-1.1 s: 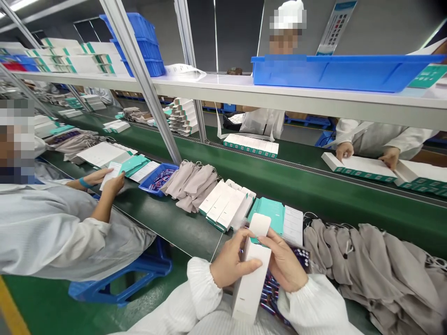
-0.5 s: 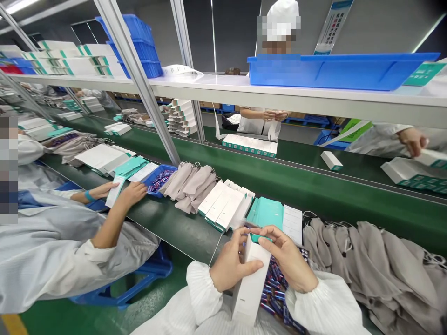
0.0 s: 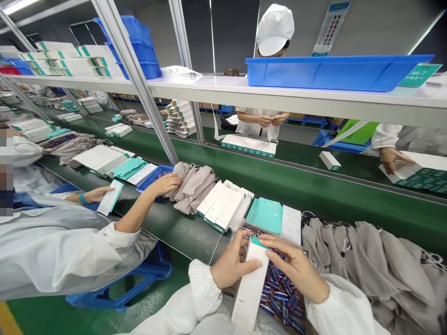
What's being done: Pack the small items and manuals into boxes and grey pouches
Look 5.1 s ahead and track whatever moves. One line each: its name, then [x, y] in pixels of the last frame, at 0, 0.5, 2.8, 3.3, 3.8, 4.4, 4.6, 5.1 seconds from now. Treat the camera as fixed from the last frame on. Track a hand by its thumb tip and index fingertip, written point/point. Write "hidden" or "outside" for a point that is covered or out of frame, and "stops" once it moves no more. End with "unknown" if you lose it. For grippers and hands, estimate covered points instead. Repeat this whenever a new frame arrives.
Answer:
white and teal carton: [251, 282] [256, 286] [262, 219] [267, 187] [272, 163] stops
teal user manual: [266, 214] [266, 214] [266, 214] [266, 214] [266, 214] [270, 211] [260, 232] [257, 262]
left hand: [262, 264]/[253, 237] [262, 262]/[259, 238] [239, 240]/[236, 230] unknown

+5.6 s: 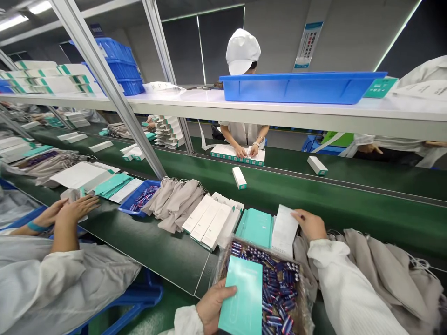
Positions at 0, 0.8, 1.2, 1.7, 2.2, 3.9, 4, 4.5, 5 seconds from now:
teal user manual: [242, 296] [227, 271] [224, 269] [246, 291] [242, 261] [255, 270] [255, 271] [262, 267] [269, 263]
white printed leaflet: [284, 231] [238, 293] [236, 290] [226, 294] [223, 269] hidden hidden hidden hidden
grey drawstring pouch: hidden hidden hidden hidden [332, 282] [268, 267] [268, 268] [276, 268] [285, 269]
white and teal carton: hidden hidden hidden hidden hidden [217, 228] [217, 228] [215, 225] [216, 266]
left hand: [239, 286]/[244, 280] [239, 278]/[242, 274] [236, 276]/[241, 272] [232, 277]/[238, 270] [229, 258]/[234, 251] [249, 301]/[247, 258] [251, 306]/[248, 259] [224, 232]/[218, 220] [232, 277]/[224, 236]
right hand: [293, 215]/[292, 215] [329, 247]/[339, 239] [374, 255]/[386, 264] unknown

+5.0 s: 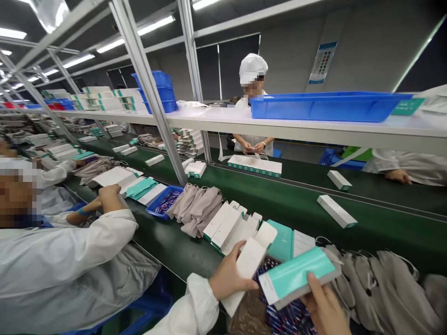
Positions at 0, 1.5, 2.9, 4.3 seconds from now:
white and teal carton: [244, 270] [255, 305] [260, 322] [257, 316]
left hand: [259, 284]/[248, 243] [258, 333]/[257, 295] [267, 298]/[255, 262] [256, 298]/[243, 262]
right hand: [309, 278]/[307, 264] [263, 299]/[254, 295] [261, 268]/[259, 274] [244, 274]/[247, 273]

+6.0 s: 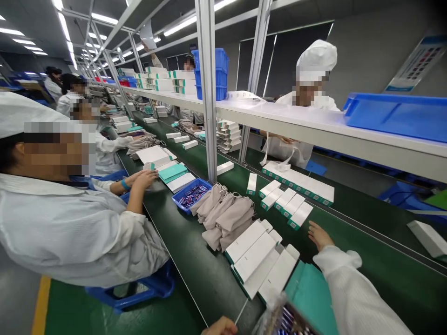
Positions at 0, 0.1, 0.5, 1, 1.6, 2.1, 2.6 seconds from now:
teal user manual: [312, 296] [312, 296] [312, 296] [325, 303] outside outside outside

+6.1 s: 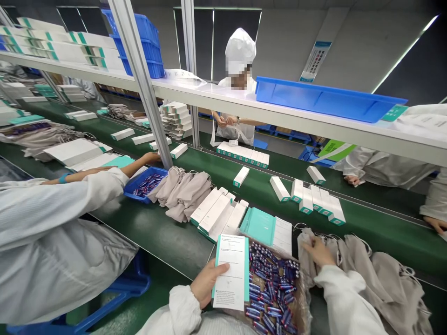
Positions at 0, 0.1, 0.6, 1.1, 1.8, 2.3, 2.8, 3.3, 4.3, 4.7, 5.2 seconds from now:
teal user manual: [246, 270] [246, 270] [247, 263] [248, 258] [240, 259] [251, 261] [256, 261] [261, 261] [256, 238] hidden hidden
white printed leaflet: [230, 272] [231, 271] [231, 264] [266, 259] [236, 291] hidden hidden hidden hidden hidden hidden
grey drawstring pouch: [307, 253] [312, 257] [324, 289] [286, 303] [253, 292] [262, 260] [272, 256] [281, 252] [263, 246] [252, 244] [237, 241]
white and teal carton: hidden hidden hidden hidden [220, 216] [220, 216] [217, 210] [229, 210] [242, 262] [242, 263] [236, 284]
left hand: [232, 264]/[235, 260] [231, 264]/[235, 260] [233, 255]/[237, 253] [260, 271]/[268, 272] [248, 282]/[255, 271] [252, 279]/[245, 250] [216, 217]/[214, 210] [223, 229]/[219, 217] [236, 292]/[236, 259] [240, 290]/[238, 259] [240, 259]/[234, 240]
right hand: [302, 240]/[305, 236] [312, 237]/[310, 233] [303, 254]/[297, 254] [273, 281]/[252, 263] [259, 271]/[275, 242] [248, 274]/[250, 262] unknown

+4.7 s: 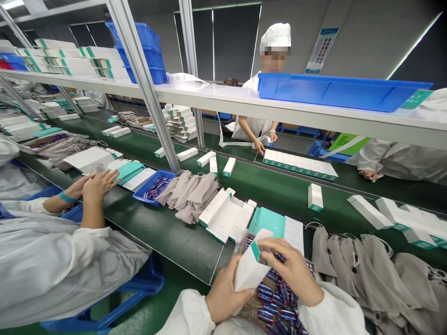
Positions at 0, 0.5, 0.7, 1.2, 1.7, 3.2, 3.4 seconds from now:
grey drawstring pouch: [261, 246] [246, 243] [249, 248] hidden hidden hidden hidden
white and teal carton: [251, 266] [245, 288] [247, 290] [249, 295] [245, 282] [270, 266] [271, 206]
blue batteries: hidden [276, 265] [275, 240] [255, 255] [251, 258] hidden hidden
left hand: [250, 293]/[247, 261] [249, 262]/[242, 242] [252, 269]/[239, 235] [255, 279]/[248, 245] [251, 275]/[250, 259] [265, 280]/[259, 251] [221, 242]/[219, 238]
right hand: [264, 249]/[259, 247] [274, 265]/[270, 262] [280, 240]/[277, 237] [255, 255]/[255, 263] [259, 237]/[247, 236] [274, 257]/[267, 249] [284, 207]/[282, 208]

